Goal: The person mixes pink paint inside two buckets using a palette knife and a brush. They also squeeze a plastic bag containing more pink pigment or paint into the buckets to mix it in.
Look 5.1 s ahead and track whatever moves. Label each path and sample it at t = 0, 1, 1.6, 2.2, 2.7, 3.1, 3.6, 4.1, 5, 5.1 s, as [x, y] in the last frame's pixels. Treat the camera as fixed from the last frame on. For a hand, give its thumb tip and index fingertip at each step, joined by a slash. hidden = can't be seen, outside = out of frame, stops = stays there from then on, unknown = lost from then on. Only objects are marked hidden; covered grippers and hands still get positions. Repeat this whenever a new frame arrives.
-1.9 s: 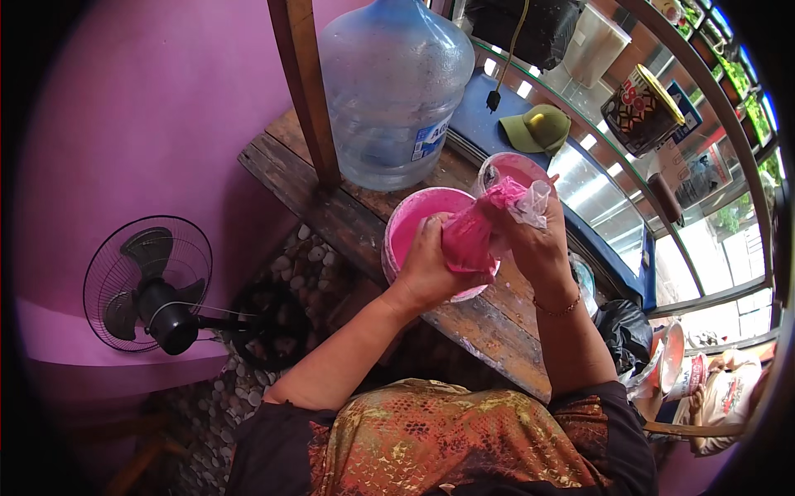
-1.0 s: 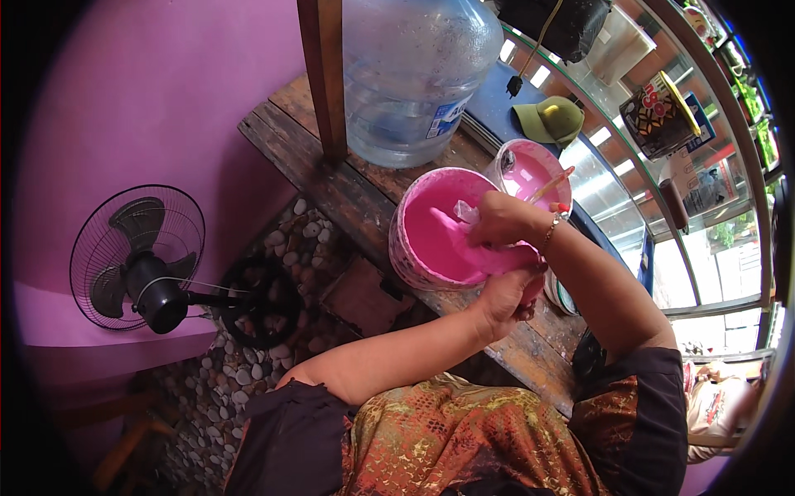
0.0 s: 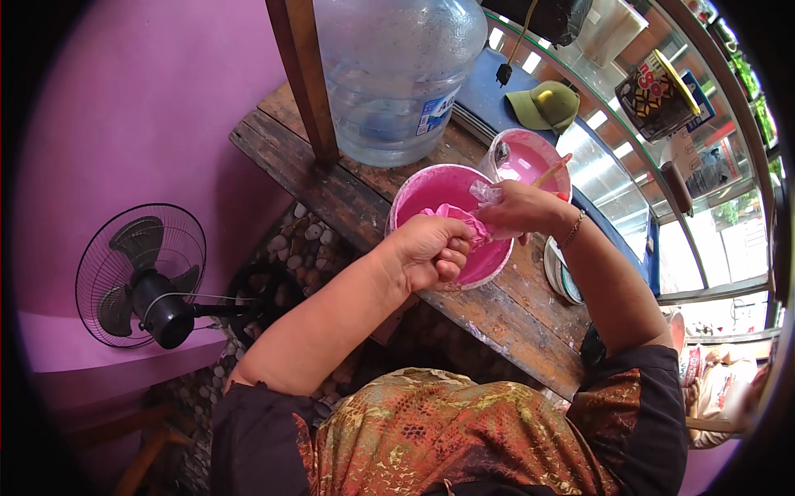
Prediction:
plastic bag of pink paint: [470, 223] [449, 189] [452, 195] [456, 199] [441, 206] [434, 211] [433, 213] [435, 213] [442, 209] [443, 209]
left hand: [475, 228]/[467, 229] [452, 161]/[454, 174] [455, 209]/[442, 214] [454, 201]/[437, 209] [440, 204]/[426, 218] [430, 208]/[413, 225] [427, 208]/[412, 226] [431, 205]/[410, 226] [436, 200]/[415, 221] [437, 200]/[416, 222]
right hand: [481, 221]/[489, 224] [457, 214]/[455, 205] [446, 219]/[441, 186] [445, 214]/[453, 210] [444, 220]/[452, 217] [446, 224]/[452, 217] [452, 209]/[453, 213] [450, 213]/[453, 211] [445, 229]/[453, 221] [446, 229]/[453, 222]

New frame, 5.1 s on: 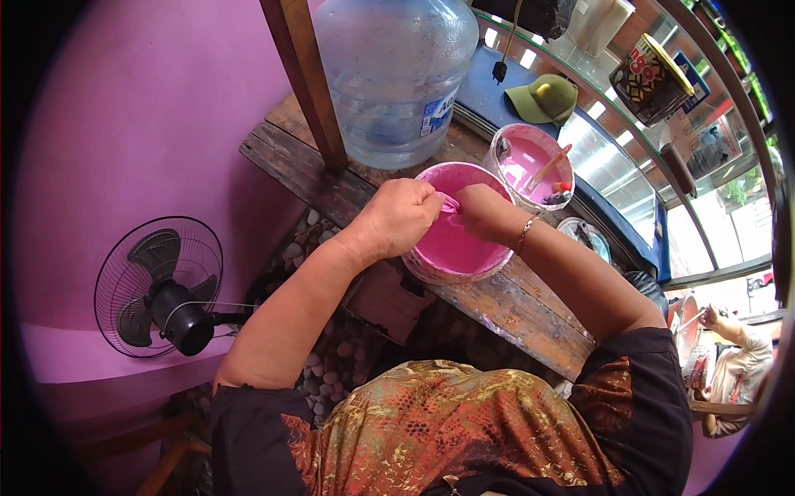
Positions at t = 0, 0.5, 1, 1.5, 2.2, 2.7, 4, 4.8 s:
plastic bag of pink paint: [448, 206] [449, 214] [445, 214] [445, 212] hidden hidden [447, 190] [457, 174]
left hand: [441, 197]/[423, 219] [443, 205]/[426, 222] [440, 206]/[423, 222] [438, 200]/[419, 217] [445, 208]/[430, 220] [447, 208]/[431, 222] [394, 193]/[380, 195] [448, 165]/[457, 148]
right hand: [454, 225]/[461, 218] [461, 222]/[462, 224] [455, 223]/[455, 225] [452, 224]/[458, 226] [443, 227]/[448, 206] [451, 212]/[454, 213] [479, 220]/[469, 197] [539, 164]/[526, 145]

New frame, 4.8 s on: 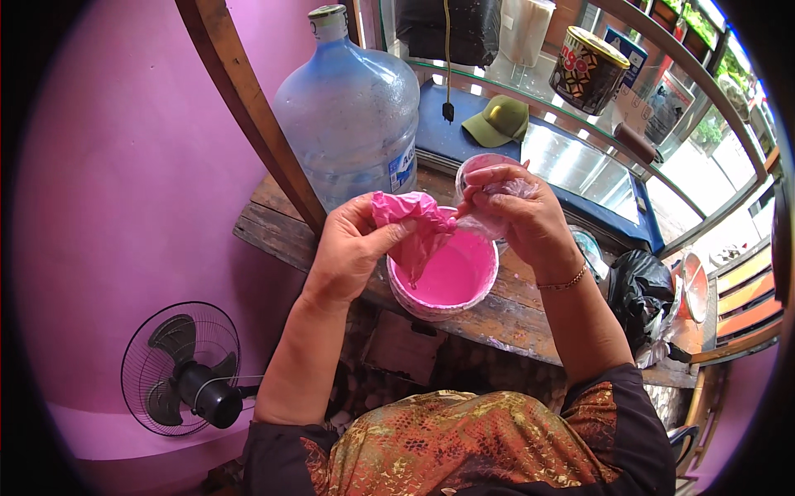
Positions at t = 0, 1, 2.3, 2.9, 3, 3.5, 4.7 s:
plastic bag of pink paint: [420, 226] [496, 155] [493, 145] [334, 149] [282, 206] [267, 356] [272, 339]
paintbrush with orange-tipped wooden handle: [513, 188] [513, 188] [513, 188] [508, 192] [497, 197] [496, 198] [500, 158]
left hand: [411, 220]/[415, 203] [508, 125]/[500, 124] [483, 117]/[476, 117] [263, 111]/[287, 100] [206, 181]/[229, 156] [220, 365]/[216, 334] [229, 344]/[227, 318]
right hand: [487, 196]/[473, 182] [506, 121]/[505, 130] [541, 170]/[537, 172] [510, 216]/[515, 209] [507, 215]/[510, 207] [510, 185]/[508, 178] [529, 194]/[536, 189]

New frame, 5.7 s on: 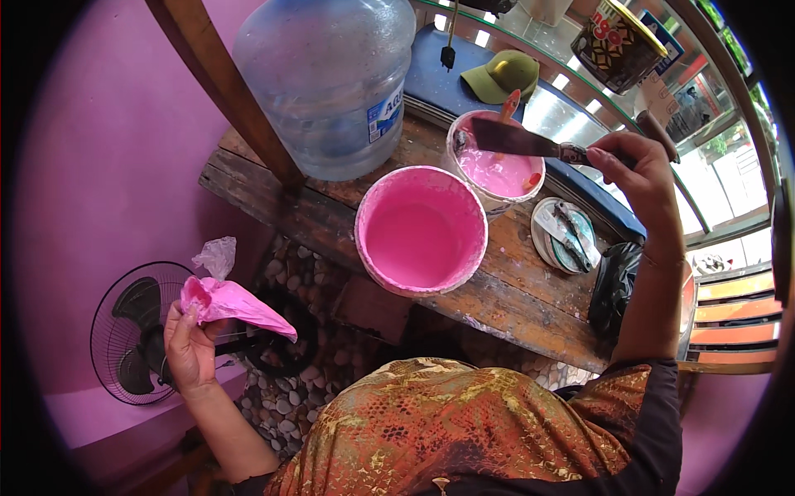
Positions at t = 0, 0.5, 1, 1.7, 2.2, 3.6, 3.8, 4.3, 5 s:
plastic bag of pink paint: [231, 301] [244, 312] [244, 317] [250, 318] [253, 314] [222, 315] [230, 316] [244, 329] [254, 333]
metal palette knife with dark handle: [537, 144] [457, 190] [401, 223] [405, 218] [408, 215] hidden [422, 265] [415, 260] [405, 252]
left hand: [192, 309]/[192, 289] [212, 322]/[211, 316] [211, 326]/[210, 319] [218, 325]/[216, 319] [221, 321]/[219, 316] [171, 311]/[172, 283] [183, 314]/[182, 285] [199, 324]/[198, 297] [211, 335]/[213, 303]
right hand: [588, 162]/[585, 163] [439, 230]/[442, 231] [422, 221]/[427, 220] [433, 225]/[441, 223] [428, 217]/[434, 219] [448, 223]/[455, 222] [435, 246]/[442, 242] [439, 241]/[442, 241] [424, 236]/[429, 236]

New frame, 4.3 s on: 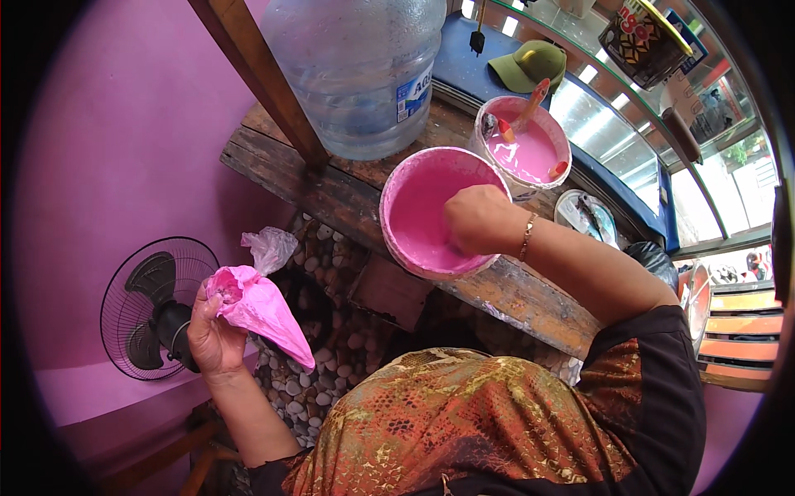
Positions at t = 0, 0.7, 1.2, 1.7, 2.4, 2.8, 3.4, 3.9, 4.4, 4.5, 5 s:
plastic bag of pink paint: [260, 305] [269, 309] [272, 308] [275, 307] [280, 308] [281, 308] [281, 307] [286, 307] [274, 297] [257, 276] [560, 88]
metal palette knife with dark handle: [438, 243] [428, 234] [450, 248] [446, 245] [440, 241] [456, 229] [491, 202] [501, 235] [464, 226] [472, 225] [486, 231]
left hand: [213, 299]/[214, 271] [225, 310]/[229, 277] [228, 300]/[232, 281] [232, 298]/[236, 280] [234, 301]/[237, 282] [236, 299]/[240, 281] [236, 298]/[240, 281] [238, 297]/[243, 282] [223, 284]/[225, 273] [199, 258]/[203, 246] [562, 68]/[550, 62]
right hand: [463, 225]/[465, 225] [448, 219]/[453, 219] [459, 227]/[470, 224] [466, 229]/[471, 230] [459, 225]/[467, 221] [464, 219]/[474, 220] [550, 222]/[551, 210] [547, 255]/[550, 244] [506, 242]/[501, 234] [494, 237]/[492, 229] [618, 72]/[581, 63]

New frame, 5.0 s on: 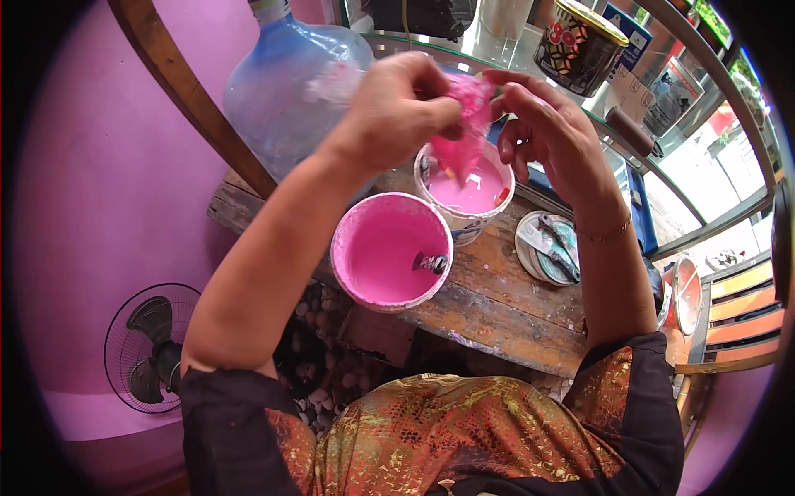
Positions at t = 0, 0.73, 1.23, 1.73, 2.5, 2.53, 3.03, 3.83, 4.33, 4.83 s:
plastic bag of pink paint: [460, 124] [441, 127] [440, 150] [476, 173] [479, 123] [476, 123] [478, 142] [485, 128] [478, 108] [503, 117]
left hand: [456, 106]/[448, 102] [463, 178]/[462, 171] [456, 197]/[457, 183] [462, 161]/[457, 153] [451, 119]/[446, 119] [451, 126]/[446, 125] [454, 144]/[461, 148] [497, 142]/[480, 100] [482, 96]/[472, 115] [509, 125]/[506, 128]
right hand: [507, 93]/[483, 94] [470, 176]/[468, 177] [469, 187]/[470, 186] [492, 157]/[491, 151] [489, 111]/[488, 114] [490, 105]/[488, 107] [494, 126]/[489, 120] [484, 132]/[476, 118] [501, 118]/[466, 123] [522, 115]/[493, 112]

